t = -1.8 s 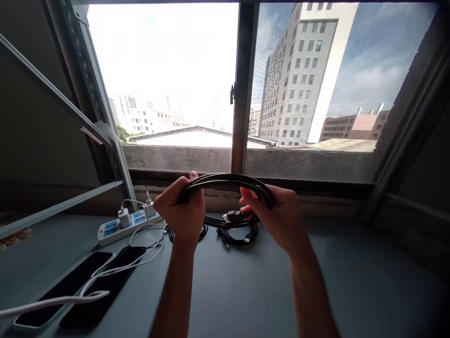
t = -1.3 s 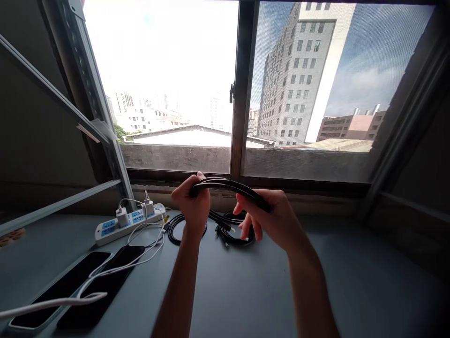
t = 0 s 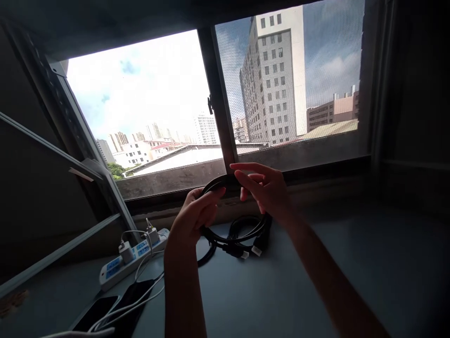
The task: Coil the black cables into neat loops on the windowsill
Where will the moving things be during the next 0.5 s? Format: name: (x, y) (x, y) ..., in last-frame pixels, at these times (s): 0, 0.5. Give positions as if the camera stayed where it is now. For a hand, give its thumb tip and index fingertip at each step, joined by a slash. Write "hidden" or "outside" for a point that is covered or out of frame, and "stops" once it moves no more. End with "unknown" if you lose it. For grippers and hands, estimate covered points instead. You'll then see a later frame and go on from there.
black HDMI cable: (234, 212) (232, 199)
left hand: (223, 189)/(205, 208) (216, 181)/(208, 194)
right hand: (235, 175)/(230, 171) (256, 189)/(247, 168)

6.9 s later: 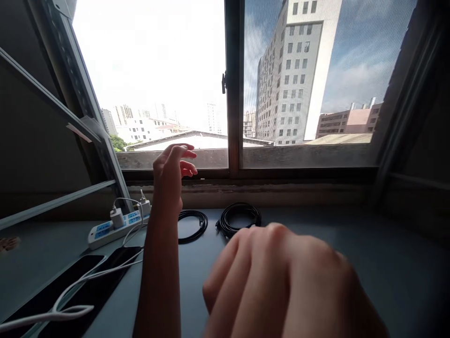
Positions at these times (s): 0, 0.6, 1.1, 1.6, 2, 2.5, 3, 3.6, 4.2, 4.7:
black HDMI cable: (188, 225) (188, 225) (188, 225) (188, 225) (188, 225) (188, 225) (180, 230) (204, 178) hidden hidden
left hand: (186, 148)/(192, 150) (174, 146)/(180, 148) (171, 147)/(177, 150) (166, 146)/(171, 147) (161, 143)/(162, 148) unknown

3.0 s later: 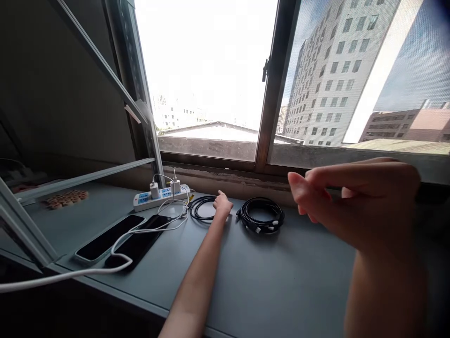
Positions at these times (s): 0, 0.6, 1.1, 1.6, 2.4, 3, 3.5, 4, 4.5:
black HDMI cable: (207, 208) (269, 156) hidden hidden hidden hidden hidden hidden hidden
left hand: (231, 198)/(226, 195) (249, 147)/(243, 140) (288, 162)/(276, 156) (251, 145)/(245, 146) (213, 126)/(218, 115) (195, 108)/(190, 91) (242, 109)/(238, 93) (255, 137)/(251, 121) (244, 153)/(233, 140)

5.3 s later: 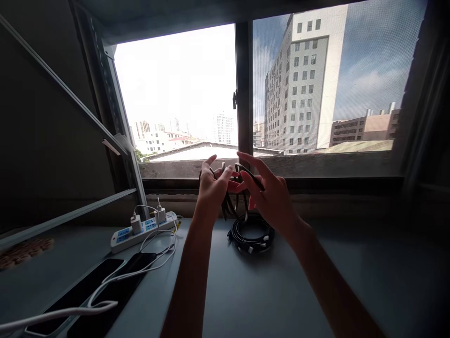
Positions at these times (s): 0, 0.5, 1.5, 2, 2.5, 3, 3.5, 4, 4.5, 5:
black HDMI cable: (236, 191) (226, 178) (246, 185) (245, 191) (250, 203) (267, 199) (252, 187) (249, 177) (257, 172) (254, 180)
left hand: (232, 167)/(215, 155) (234, 159)/(219, 141) (216, 162)/(212, 152) (251, 165)/(240, 150) (252, 170)/(245, 166) (259, 205)/(246, 162) (232, 165)/(227, 184) (229, 163)/(217, 181) (240, 169)/(221, 183) (230, 166)/(214, 188)
right hand: (242, 175)/(237, 155) (244, 175)/(234, 174) (275, 164)/(269, 162) (246, 180)/(241, 170) (239, 208)/(247, 207) (263, 187)/(258, 184) (252, 172)/(252, 174) (255, 173)/(265, 185) (260, 172)/(260, 173) (258, 168)/(275, 202)

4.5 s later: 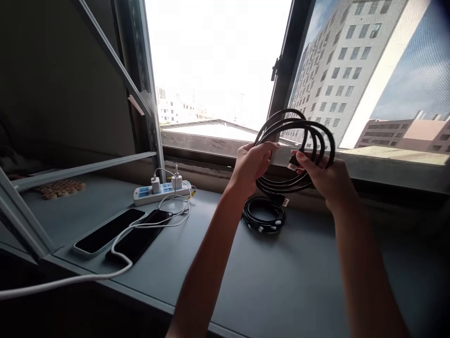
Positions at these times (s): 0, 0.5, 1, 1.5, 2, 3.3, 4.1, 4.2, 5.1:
black HDMI cable: (292, 153) (292, 162) (264, 186) (258, 202) (263, 212) (253, 219) (252, 212) stops
left hand: (278, 146)/(257, 157) (271, 140)/(248, 160) (254, 161)/(248, 169) (253, 183)/(251, 188) (256, 201)/(251, 196) (258, 240)/(249, 231) (247, 210)/(241, 206) (236, 205)/(232, 205) (233, 213)/(230, 213)
right hand: (296, 154)/(292, 156) (309, 146)/(318, 186) (277, 178)/(282, 154) unknown

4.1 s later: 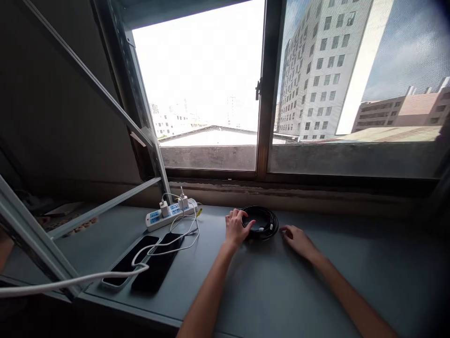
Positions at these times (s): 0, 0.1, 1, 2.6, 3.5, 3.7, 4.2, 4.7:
left hand: (253, 222)/(247, 218) (242, 218)/(238, 219) (241, 226)/(237, 226) unknown
right hand: (284, 233)/(280, 232) (285, 234)/(282, 233) (285, 234)/(287, 238) stops

